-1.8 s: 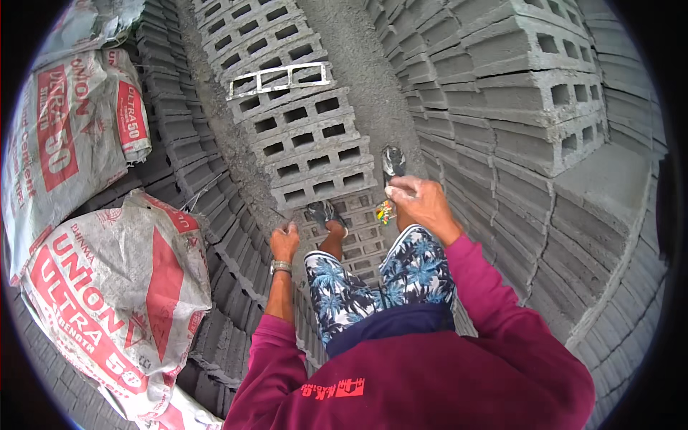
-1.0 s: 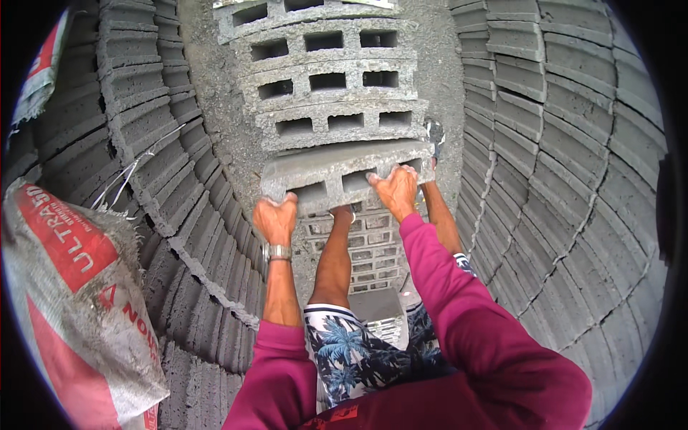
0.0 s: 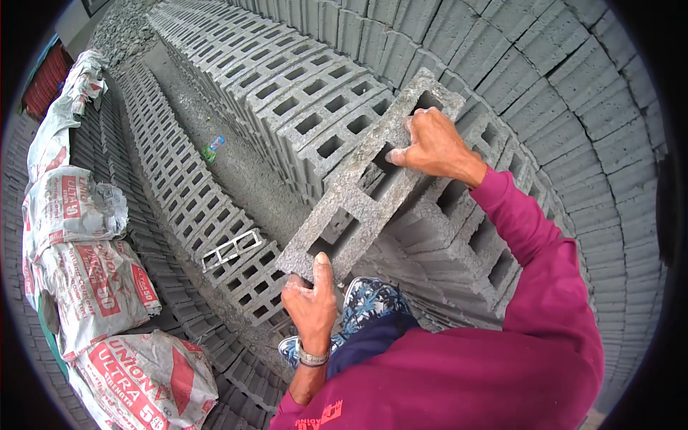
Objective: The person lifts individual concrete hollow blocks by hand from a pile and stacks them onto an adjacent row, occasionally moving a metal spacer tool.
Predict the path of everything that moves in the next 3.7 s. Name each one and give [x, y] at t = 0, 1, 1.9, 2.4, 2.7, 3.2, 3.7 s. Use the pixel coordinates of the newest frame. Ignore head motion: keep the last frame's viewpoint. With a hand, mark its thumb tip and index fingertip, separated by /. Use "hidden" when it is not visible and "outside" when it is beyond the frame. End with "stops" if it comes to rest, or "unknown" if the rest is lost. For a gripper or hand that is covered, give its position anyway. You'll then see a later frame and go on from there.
gray concrete hollow block: [373, 177] [451, 157] hidden hidden [434, 147] stops
gray concrete hollow block: [275, 302] [275, 302] [282, 302] [286, 308] [277, 311] [282, 183] [393, 117]
left hand: [323, 257]/[314, 294] [305, 267]/[309, 265] [262, 316]/[257, 325] [268, 332]/[266, 342] [259, 352]/[258, 366] [237, 268]/[235, 302] [363, 159]/[340, 194]
right hand: [396, 159]/[423, 146] [459, 122]/[468, 107] [287, 298]/[301, 292] [300, 302]/[310, 297] [287, 305]/[299, 296] [299, 172]/[323, 156] [414, 106]/[438, 100]

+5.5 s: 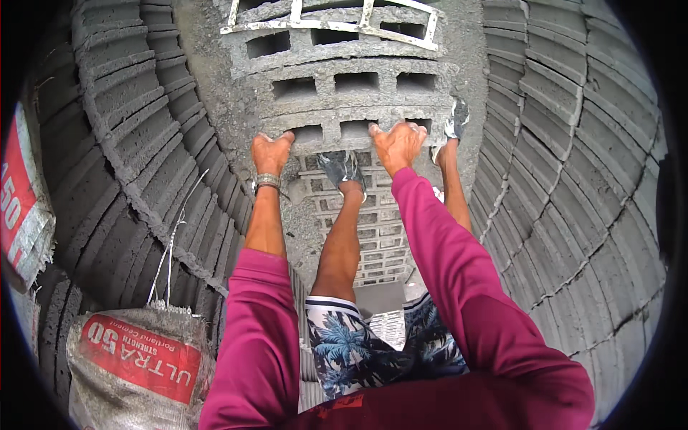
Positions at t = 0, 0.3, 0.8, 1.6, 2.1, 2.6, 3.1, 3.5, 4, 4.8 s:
gray concrete hollow block: [355, 130] [374, 159] [512, 373] hidden hidden hidden hidden hidden hidden hidden
gray concrete hollow block: [356, 83] [356, 83] [356, 83] [356, 83] [356, 83] [356, 83] [350, 90] [365, 99] [512, 320] hidden
left hand: [295, 137]/[276, 147] [303, 187]/[284, 201] outside unknown
right hand: [371, 130]/[393, 135] [400, 161]/[422, 165] [546, 390]/[579, 348] unknown

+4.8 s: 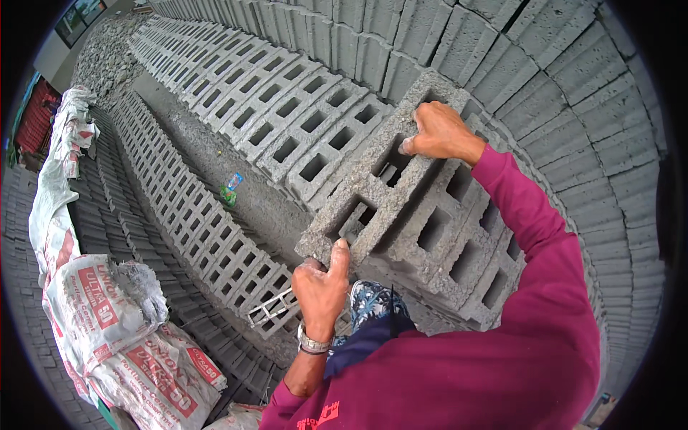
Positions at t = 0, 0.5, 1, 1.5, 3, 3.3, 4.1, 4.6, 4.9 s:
gray concrete hollow block: [382, 172] [406, 171] [412, 172] [395, 185] hidden hidden hidden hidden hidden
white ladder-shaped metal spacer: [273, 307] [273, 307] [273, 307] [273, 307] [276, 307] [274, 308] [297, 248] [308, 255] [302, 257]
left hand: [340, 246]/[324, 284] [381, 228]/[355, 260] [343, 248]/[338, 251] [264, 387]/[257, 386] [255, 322]/[250, 324] [251, 327]/[249, 329] [314, 289]/[306, 297] [308, 302]/[306, 314] [308, 308]/[302, 317]
right hand: [408, 150]/[437, 136] [420, 151]/[437, 139] [426, 138]/[439, 121] [426, 176]/[436, 162] [304, 288]/[310, 281] [292, 312]/[289, 300] [301, 249]/[310, 257] [307, 257]/[311, 265] [303, 263]/[305, 271]

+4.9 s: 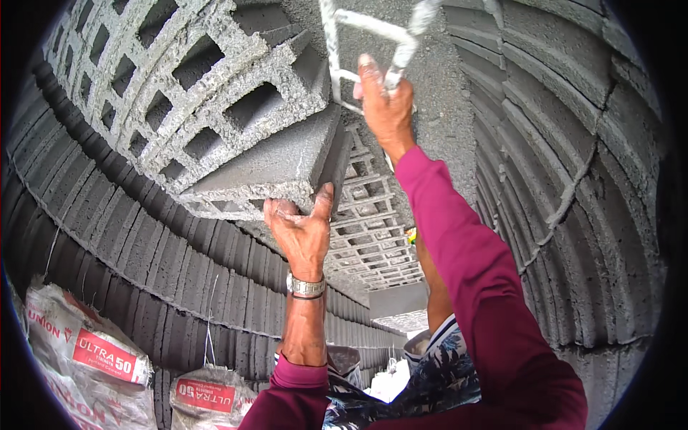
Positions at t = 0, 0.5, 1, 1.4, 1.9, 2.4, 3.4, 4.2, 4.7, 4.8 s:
gray concrete hollow block: [260, 185] [244, 184] [229, 191] stops
gray concrete hollow block: [204, 142] [204, 142] [207, 149] [221, 151] [222, 153] [224, 150] [191, 154] stops
gray concrete hollow block: [159, 110] [159, 110] [159, 110] [159, 110] [159, 110] [159, 110] [168, 119] [182, 113] [139, 109] [139, 109]
white ladder-shaped metal spacer: [373, 43] [434, 21] outside outside outside outside hidden outside hidden hidden
left hand: [321, 194]/[299, 217] [347, 153]/[322, 173] [310, 78]/[290, 105] [283, 133]/[259, 179] [285, 142]/[270, 173] [296, 135]/[281, 172] [271, 41]/[251, 69] [247, 89]/[231, 129] [207, 25]/[181, 50] outside/[181, 26]
right hand: [361, 61]/[354, 84] [416, 66]/[409, 86] [407, 23]/[398, 61] outside [337, 0]/[337, 30] [332, 5]/[335, 38] outside outside outside outside

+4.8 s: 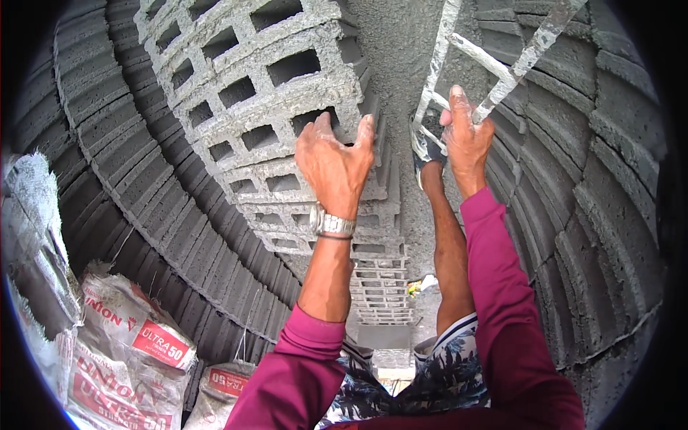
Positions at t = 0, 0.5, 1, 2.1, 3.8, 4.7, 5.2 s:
gray concrete hollow block: [310, 246] [310, 246] [310, 246] [310, 246] [310, 246] [332, 234] [327, 241]
gray concrete hollow block: [260, 137] [279, 143] [278, 141] [254, 146] stops
gray concrete hollow block: [237, 91] [237, 91] [237, 91] [263, 95] [242, 101] [229, 100] [229, 100]
white ladder-shaped metal spacer: [480, 59] [464, 40] [404, 31] outside outside hidden hidden
left hand: [364, 125]/[326, 126] [344, 140]/[321, 166] [342, 144]/[320, 162] [315, 86]/[285, 118] [350, 80]/[322, 103] [290, 232]/[277, 222] [284, 242]/[277, 247]
right hand: [456, 91]/[445, 119] [451, 37]/[438, 56] [398, 48]/[391, 71] outside [420, 21]/[416, 44] [341, 245]/[371, 241] [349, 238]/[367, 240]

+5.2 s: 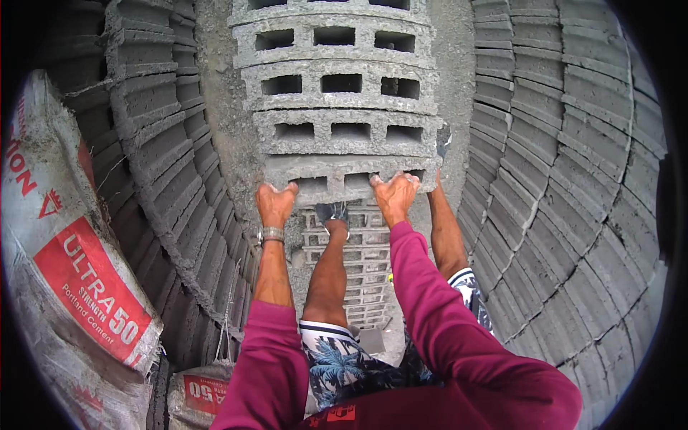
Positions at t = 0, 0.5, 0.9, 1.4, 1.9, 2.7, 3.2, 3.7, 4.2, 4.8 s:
gray concrete hollow block: [350, 181] [386, 260] hidden hidden [654, 251] hidden hidden [656, 248] stops
gray concrete hollow block: [350, 131] [350, 131] [350, 131] [350, 131] [350, 131] [350, 131] [356, 139] [485, 337] hidden hidden
left hand: [293, 184]/[278, 194] [283, 331]/[268, 341] unknown
right hand: [374, 178]/[391, 182] [429, 281]/[456, 267] unknown

